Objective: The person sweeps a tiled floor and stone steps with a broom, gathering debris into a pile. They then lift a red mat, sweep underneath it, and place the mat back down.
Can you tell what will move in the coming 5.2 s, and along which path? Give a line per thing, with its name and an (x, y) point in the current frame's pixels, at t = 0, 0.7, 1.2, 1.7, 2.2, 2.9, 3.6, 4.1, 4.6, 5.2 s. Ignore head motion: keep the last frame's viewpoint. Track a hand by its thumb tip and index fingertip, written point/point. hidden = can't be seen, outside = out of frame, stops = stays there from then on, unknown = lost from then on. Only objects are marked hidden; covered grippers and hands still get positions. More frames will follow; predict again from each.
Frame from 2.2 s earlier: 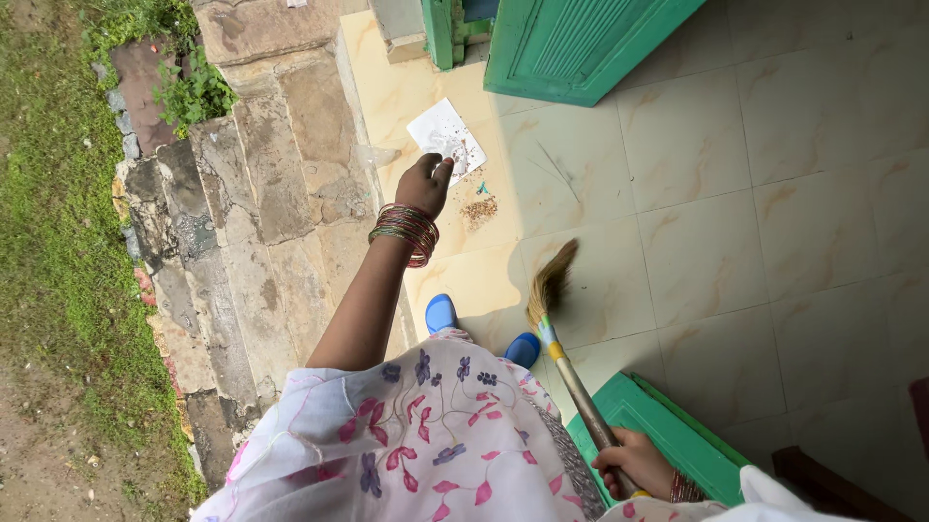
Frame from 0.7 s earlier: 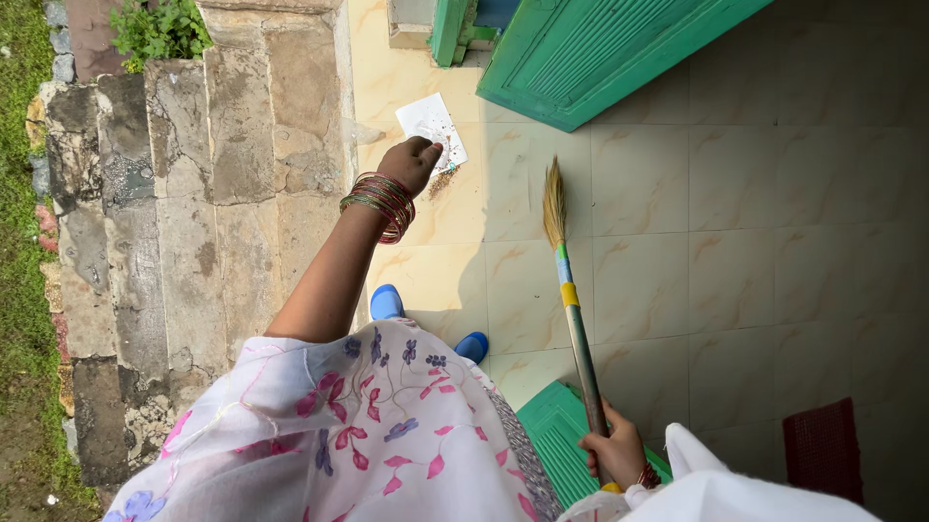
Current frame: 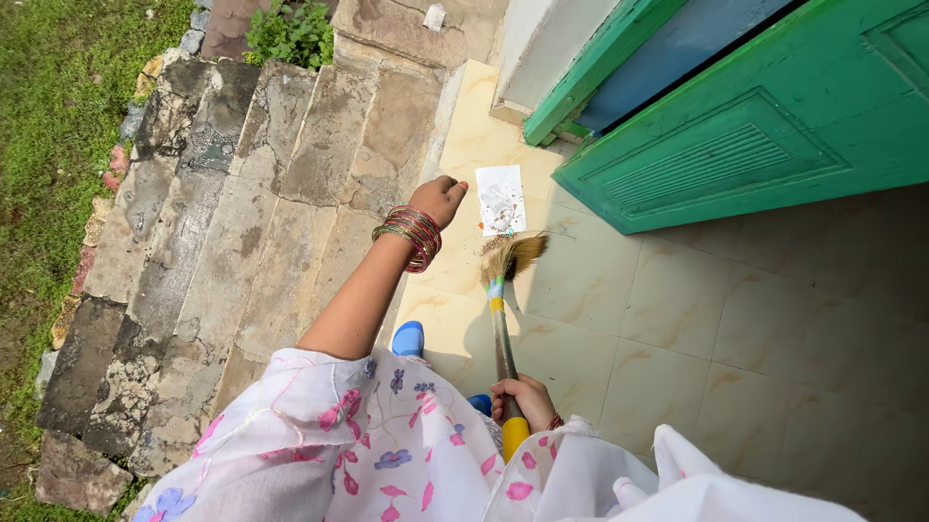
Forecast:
grass broom with yellow-tipped handle: (502, 341) (466, 266) (358, 19) (433, 68) (588, 294) (447, 130) (602, 338) (558, 296) (456, 136) (527, 246)
left hand: (466, 184)/(456, 188) (400, 173)/(392, 180) (331, 122)/(325, 129) (370, 125)/(364, 132) (459, 158)/(449, 164) (427, 142)/(417, 147) (469, 159)/(459, 165) (467, 165)/(458, 172) (440, 142)/(432, 149) (437, 154)/(431, 164)
right hand: (497, 387)/(501, 387) (457, 299)/(460, 300) (379, 90)/(377, 73) (454, 173)/(454, 155) (608, 423)/(622, 386) (473, 228)/(475, 206) (600, 414)/(605, 378) (566, 371)/(568, 340) (482, 234)/(494, 192) (535, 292)/(536, 285)

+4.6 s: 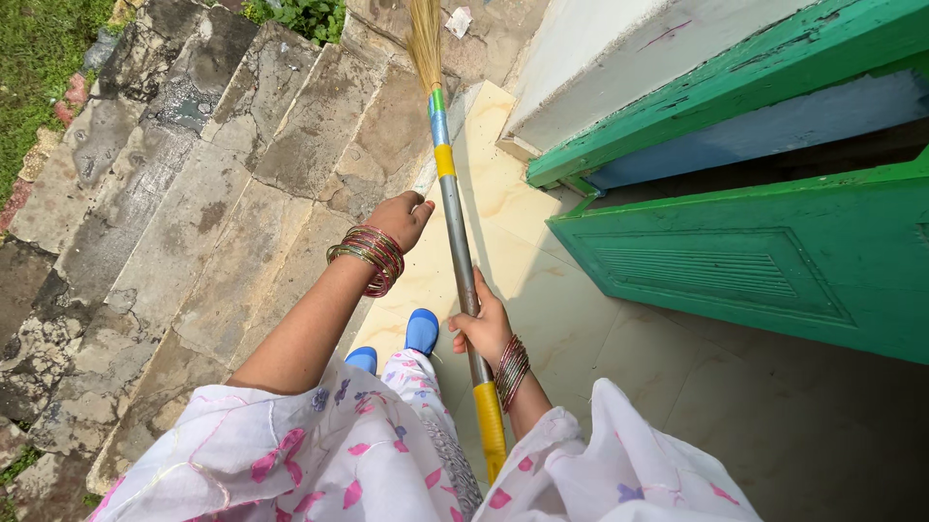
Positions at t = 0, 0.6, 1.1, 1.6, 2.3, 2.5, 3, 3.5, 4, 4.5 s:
grass broom with yellow-tipped handle: (450, 203) (502, 336) (468, 236) (472, 225) (491, 216) (484, 273) (450, 454) (538, 379) (438, 345) (463, 352)
left hand: (432, 206)/(421, 205) (425, 215)/(417, 218) (408, 206)/(400, 214) (415, 217)/(406, 220) (432, 198)/(415, 194) (438, 210)/(422, 206) (439, 233)/(427, 232) (420, 230)/(407, 228) (438, 261)/(422, 260) (450, 264)/(435, 260)
right hand: (456, 324)/(479, 272) (500, 392)/(502, 381) (450, 284)/(461, 259) (475, 275)/(475, 260) (479, 300)/(499, 265) (496, 341)/(501, 313) (459, 510)/(462, 493) (542, 512)/(562, 450) (440, 421)/(448, 383) (460, 399)/(467, 385)

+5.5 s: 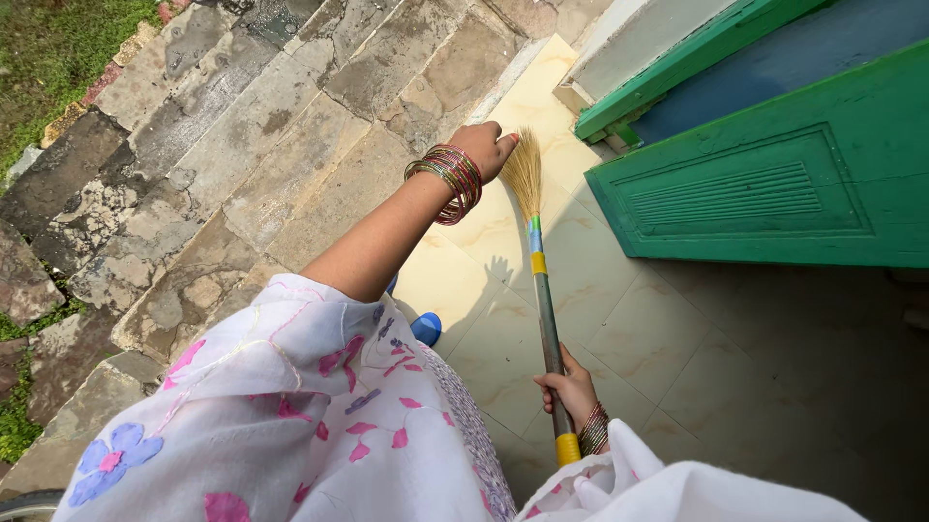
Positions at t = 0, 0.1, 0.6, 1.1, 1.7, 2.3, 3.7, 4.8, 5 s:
grass broom with yellow-tipped handle: (543, 294) (554, 311) (585, 157) outside (522, 266) (562, 201) (512, 306) (367, 420) (324, 470)
left hand: (515, 138)/(494, 147) (516, 146)/(497, 151) (545, 80)/(524, 68) (560, 88)/(538, 86) (477, 97)/(459, 92) (481, 51)/(464, 57) (422, 261)/(408, 268) (290, 443)/(278, 449) (281, 467)/(263, 477)
right hand: (541, 381)/(554, 342) (536, 370)/(545, 351) (557, 317)/(590, 254) (694, 155)/(741, 76) (511, 283)/(516, 285) (559, 249)/(561, 240) (619, 350)/(580, 315) (440, 436)/(412, 404) (374, 467)/(346, 454)

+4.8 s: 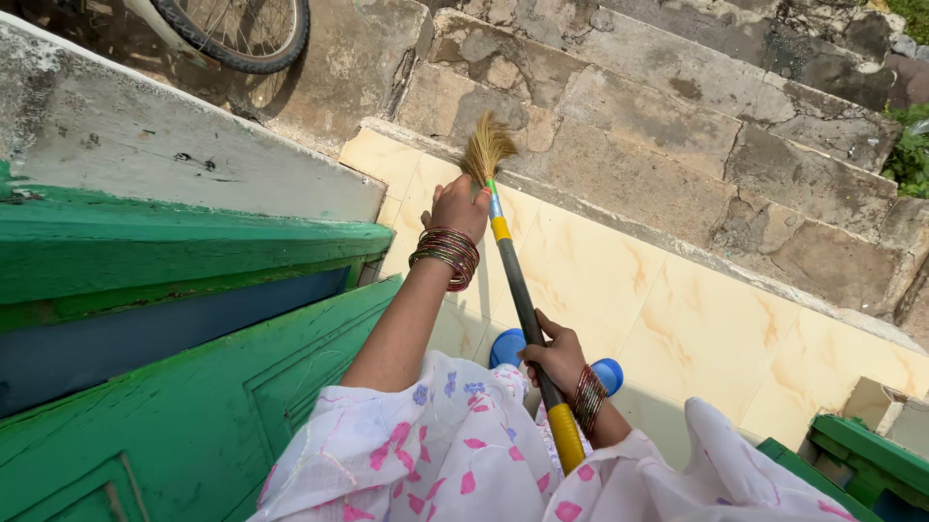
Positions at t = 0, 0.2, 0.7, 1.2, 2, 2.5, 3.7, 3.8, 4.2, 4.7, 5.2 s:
grass broom with yellow-tipped handle: (511, 268) (458, 237) (623, 301) (896, 332) (586, 161) (874, 269) outside outside outside outside outside
left hand: (487, 194)/(468, 183) (461, 192)/(440, 177) (516, 198)/(495, 184) (676, 188)/(652, 170) (595, 77)/(581, 70) (737, 148)/(719, 140) outside outside outside outside outside
right hand: (522, 356)/(534, 313) (477, 290)/(472, 255) (674, 363)/(658, 348) (862, 401)/(863, 395) (627, 200)/(620, 207) (823, 293)/(827, 293) outside outside outside outside outside

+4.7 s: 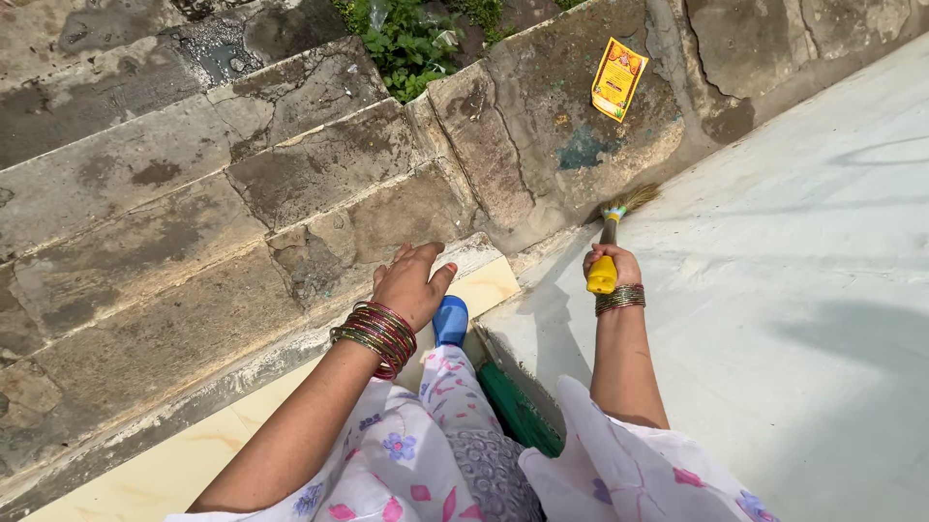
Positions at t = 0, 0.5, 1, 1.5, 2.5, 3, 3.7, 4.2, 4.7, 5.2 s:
grass broom with yellow-tipped handle: (608, 235) (628, 100) (507, 171) (650, 155) (605, 109) (626, 51) (530, 124) (386, 195) (339, 310) (121, 301)
left hand: (452, 268)/(439, 248) (502, 220)/(489, 206) (512, 180)/(494, 164) (544, 172)/(526, 157) (524, 175)/(511, 169) (540, 169)/(526, 161) (495, 166)/(478, 151) (359, 209)/(342, 193) (236, 232)/(225, 219) (136, 271)/(120, 258)
right hand: (592, 244)/(597, 244) (610, 196)/(622, 169) (491, 214)/(482, 210) (607, 205)/(617, 196) (586, 130)/(588, 130) (610, 139)/(626, 108) (512, 218)/(524, 187) (364, 256)/(365, 251) (313, 373)/(324, 358) (254, 321)/(249, 321)

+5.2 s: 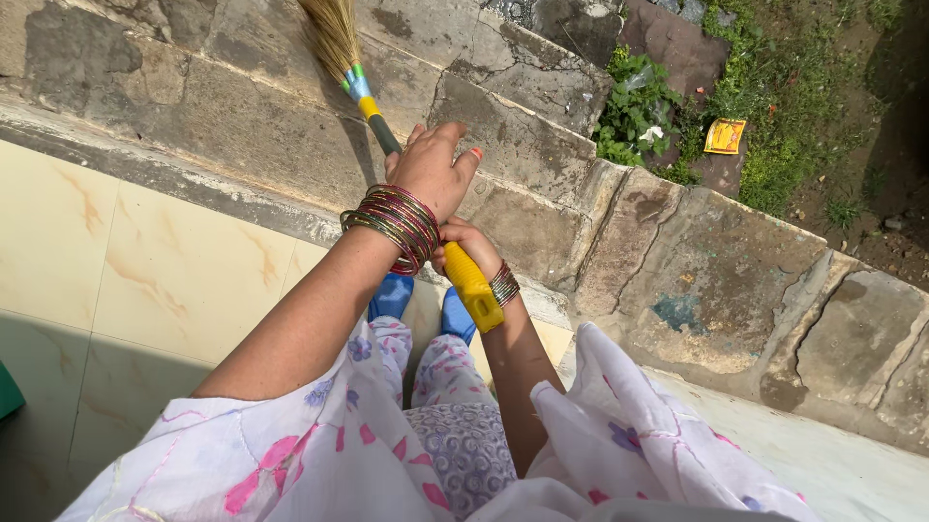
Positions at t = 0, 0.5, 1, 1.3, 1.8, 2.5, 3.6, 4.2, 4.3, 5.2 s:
grass broom with yellow-tipped handle: (383, 133) (620, 208) (598, 221) (431, 172) outside (525, 175) (607, 138) outside outside (324, 147)
left hand: (474, 154)/(457, 129) (531, 175)/(515, 151) (449, 158)/(437, 135) (254, 132)/(256, 118) outside (178, 52)/(175, 21) (350, 119)/(354, 101) (29, 13)/outside outside outside/(29, 5)
right hand: (442, 234)/(437, 229) (603, 274)/(610, 258) (583, 256)/(586, 260) (413, 208)/(419, 208) outside (528, 202)/(531, 206) (588, 142)/(593, 144) outside outside (321, 241)/(344, 233)

